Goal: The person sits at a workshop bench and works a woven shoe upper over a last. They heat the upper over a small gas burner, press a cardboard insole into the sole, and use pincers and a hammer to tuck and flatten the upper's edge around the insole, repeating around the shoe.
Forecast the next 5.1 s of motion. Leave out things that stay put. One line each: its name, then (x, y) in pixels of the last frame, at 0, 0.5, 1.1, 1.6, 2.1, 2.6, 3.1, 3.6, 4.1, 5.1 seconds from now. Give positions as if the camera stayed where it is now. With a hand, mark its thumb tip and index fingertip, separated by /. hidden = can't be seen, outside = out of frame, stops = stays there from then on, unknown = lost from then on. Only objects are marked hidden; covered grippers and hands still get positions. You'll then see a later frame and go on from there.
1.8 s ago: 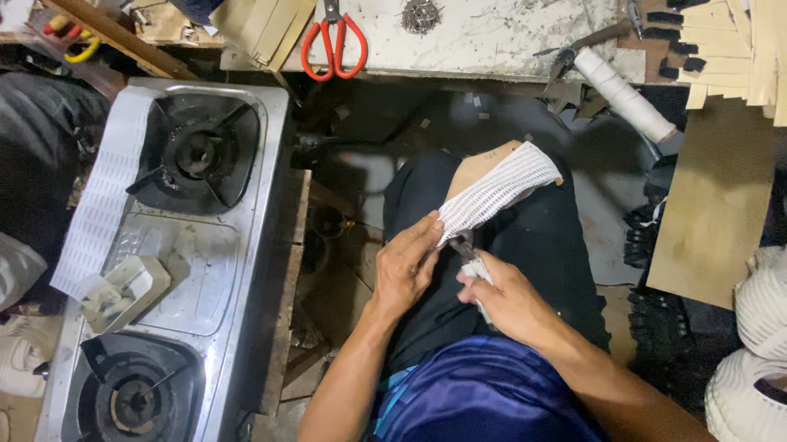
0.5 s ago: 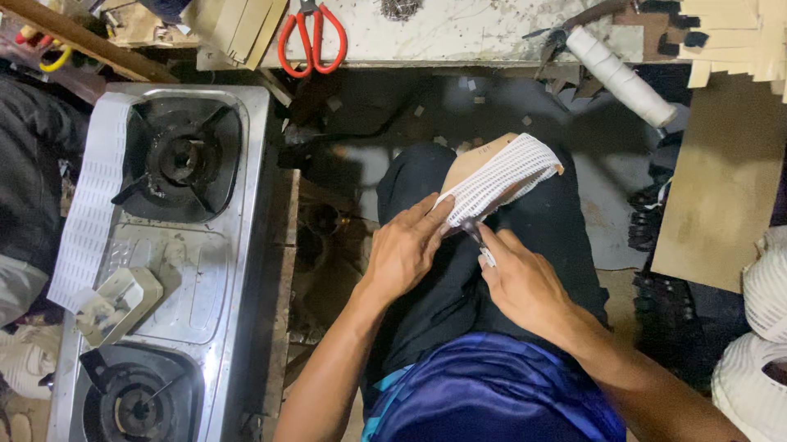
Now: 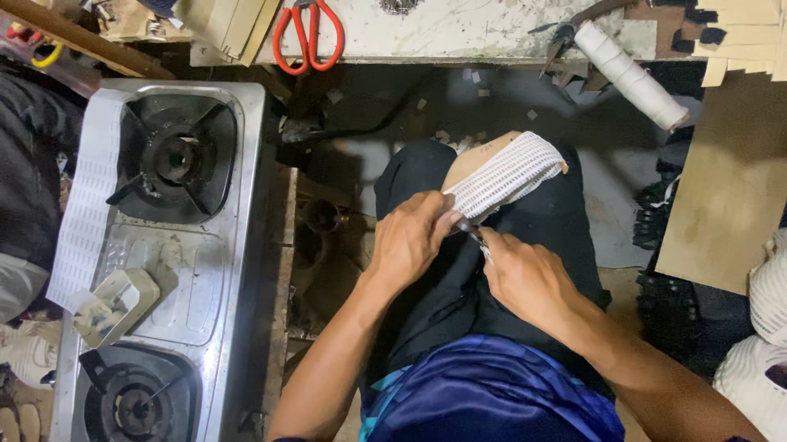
white woven shoe on a last: (502, 177) (499, 182) (498, 184) (454, 272) (510, 261) (525, 263) (517, 261) stops
metal pincers with white handles: (483, 247) (486, 237) (483, 236) (568, 256) (570, 250) (586, 236) (574, 238) (582, 245) (581, 241) (576, 240)
left hand: (453, 218)/(446, 206) (442, 218)/(444, 197) (434, 228)/(446, 188) (437, 242)/(422, 173) (529, 241)/(515, 187) (558, 242)/(543, 180) (544, 235)/(539, 181) (540, 242)/(527, 174) (545, 249)/(531, 179) (539, 228)/(535, 181)
right hand: (492, 260)/(488, 230) (481, 248)/(487, 242) (476, 242)/(487, 241) (555, 261)/(546, 266) (568, 267)/(553, 240) (614, 257)/(582, 212) (585, 257)/(565, 208) (572, 256)/(565, 225) (611, 263)/(572, 216) (594, 263)/(575, 211)

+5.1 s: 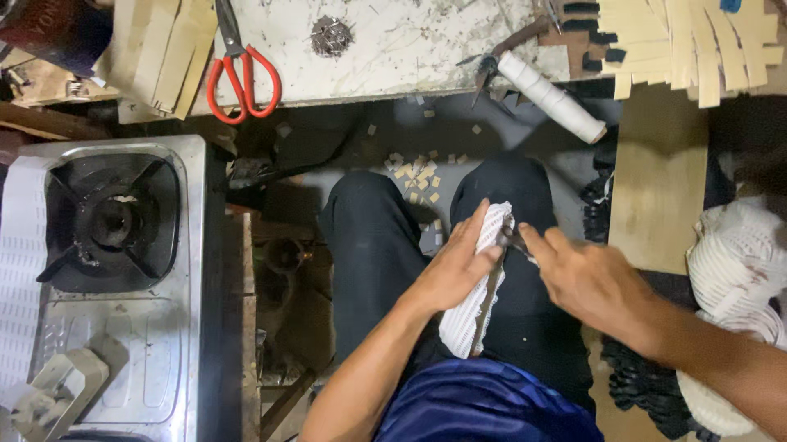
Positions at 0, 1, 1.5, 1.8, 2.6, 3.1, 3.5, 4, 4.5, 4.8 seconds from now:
white woven shoe on a last: (478, 280) (474, 281) (483, 285) (482, 289) (488, 296) (477, 299) (465, 290) (464, 291) (490, 301) (460, 294)
metal pincers with white handles: (529, 252) (524, 260) (533, 267) (530, 273) (529, 289) (502, 291) (598, 355) (502, 285) (550, 294) (511, 290)
left hand: (493, 244)/(484, 199) (493, 228)/(485, 196) (499, 237)/(502, 206) (500, 240)/(497, 210) (497, 263)/(497, 218) (480, 252)/(489, 227) (441, 233)/(468, 210) (449, 243)/(463, 219) (494, 275)/(494, 244) (452, 241)/(452, 225)
right hand: (548, 271)/(524, 224) (519, 271)/(516, 230) (531, 282)/(532, 231) (524, 284)/(524, 239) (527, 308)/(520, 256) (505, 307)/(504, 264) (519, 319)/(517, 287) (500, 299)/(507, 299) (551, 314)/(547, 322) (504, 295)/(499, 278)

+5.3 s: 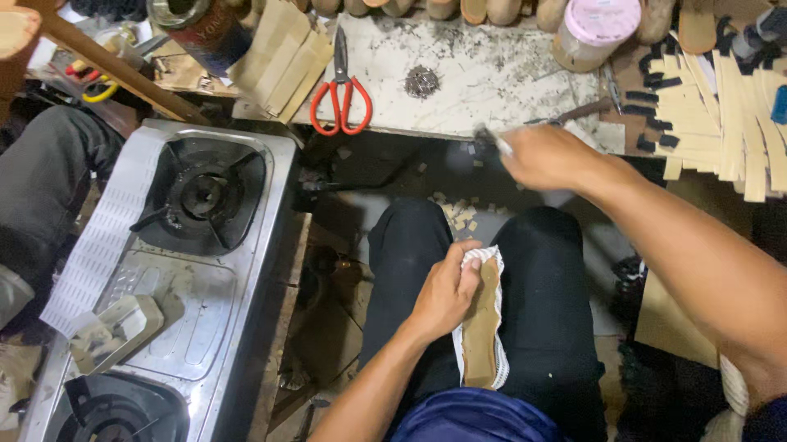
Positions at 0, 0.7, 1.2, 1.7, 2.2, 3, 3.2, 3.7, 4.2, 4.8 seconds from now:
white woven shoe on a last: (481, 318) (496, 325) (550, 340) (551, 340) (555, 340) (484, 262) (474, 261) (475, 274) (490, 286) (477, 278)
metal pincers with white handles: (505, 149) (567, 320) (625, 352) (624, 357) (617, 352) (517, 267) (505, 265) (497, 281) (536, 301) (504, 292)
left hand: (475, 262)/(476, 246) (499, 287)/(499, 263) (556, 335)/(558, 300) (554, 337)/(558, 302) (558, 341)/(561, 304) (464, 251)/(470, 214) (451, 252)/(460, 231) (454, 260)/(467, 240) (487, 295)/(479, 254) (464, 270)/(470, 236)
right hand: (508, 161)/(513, 156) (561, 328)/(552, 337) (620, 367)/(632, 371) (626, 374)/(633, 378) (629, 379)/(601, 354) (536, 287)/(505, 234) (525, 289)/(496, 239) (507, 303)/(492, 253) (548, 325)/(518, 302) (509, 303)/(497, 256)

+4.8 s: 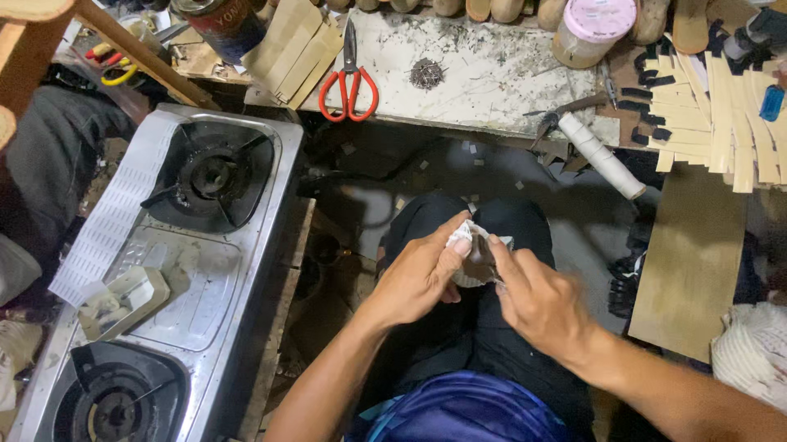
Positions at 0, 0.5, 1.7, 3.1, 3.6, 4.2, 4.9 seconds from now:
white woven shoe on a last: (473, 254) (482, 262) (484, 265) (477, 270) stops
metal pincers with white handles: (499, 270) (529, 283) (536, 302) (492, 312) (486, 321) (482, 340) (476, 344)
left hand: (462, 244)/(468, 216) (484, 269)/(478, 232) (489, 291)/(486, 254) (461, 286)/(465, 242) (459, 293)/(462, 255) (458, 307)/(461, 266) (451, 309)/(458, 271)
right hand: (505, 282)/(494, 234) (538, 307)/(499, 271) (546, 330)/(506, 279) (492, 322)/(490, 275) (493, 346)/(491, 290) (481, 349)/(483, 300) (473, 352)/(473, 319)

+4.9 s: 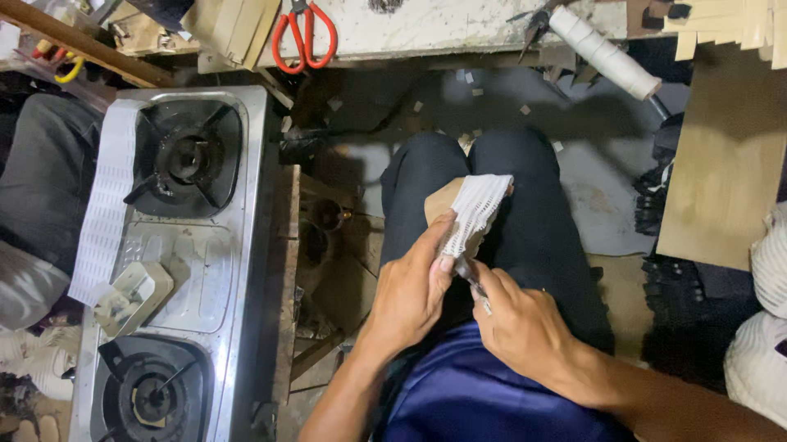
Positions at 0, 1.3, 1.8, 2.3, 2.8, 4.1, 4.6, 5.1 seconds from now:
white woven shoe on a last: (469, 219) (464, 213) (460, 208) (466, 218) (434, 250) (473, 237) stops
metal pincers with white handles: (478, 290) (508, 268) (467, 276) (495, 291) (507, 249) outside stops
hammer with white wrapped handle: (593, 45) (593, 45) (593, 45) (593, 45) (593, 45) (581, 27) (543, 207) (542, 203)
left hand: (445, 259)/(447, 218) (427, 244)/(428, 221) (420, 238)/(417, 210) (433, 260)/(433, 232) (377, 249)/(392, 232) (470, 163)/(468, 160) (494, 157)/(496, 156) (470, 143)/(491, 150)
right hand: (476, 298)/(473, 264) (482, 271)/(470, 239) (461, 286)/(463, 281) (497, 307)/(491, 314) (500, 259)/(492, 231) (567, 55)/(573, 15) (538, 222)/(552, 218) (535, 223)/(545, 208)

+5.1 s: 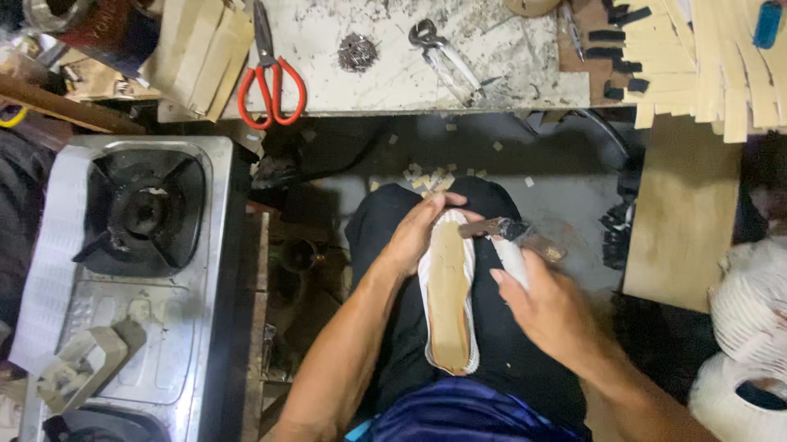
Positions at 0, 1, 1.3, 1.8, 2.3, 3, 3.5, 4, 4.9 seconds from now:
white woven shoe on a last: (449, 292) (454, 294) (454, 291) (455, 292) (456, 292) (446, 307) (442, 303) (396, 258) (459, 329)
hammer with white wrapped handle: (514, 262) (556, 225) (523, 215) (632, 228) (518, 232) (558, 279) (552, 120) stops
left hand: (443, 196)/(464, 201) (447, 195)/(477, 219) (438, 187)/(475, 212) (440, 189)/(476, 213) (443, 188)/(478, 210) (426, 223)/(461, 249) (411, 231)/(436, 236) (313, 225)/(333, 203) (404, 342)/(417, 295)
right hand: (508, 279)/(518, 262) (545, 259)/(553, 239) (518, 250)/(525, 217) (566, 238)/(563, 239) (515, 261)/(525, 226) (555, 295)/(543, 264) (538, 146)/(557, 106) (517, 212)/(523, 170) (474, 379)/(512, 304)

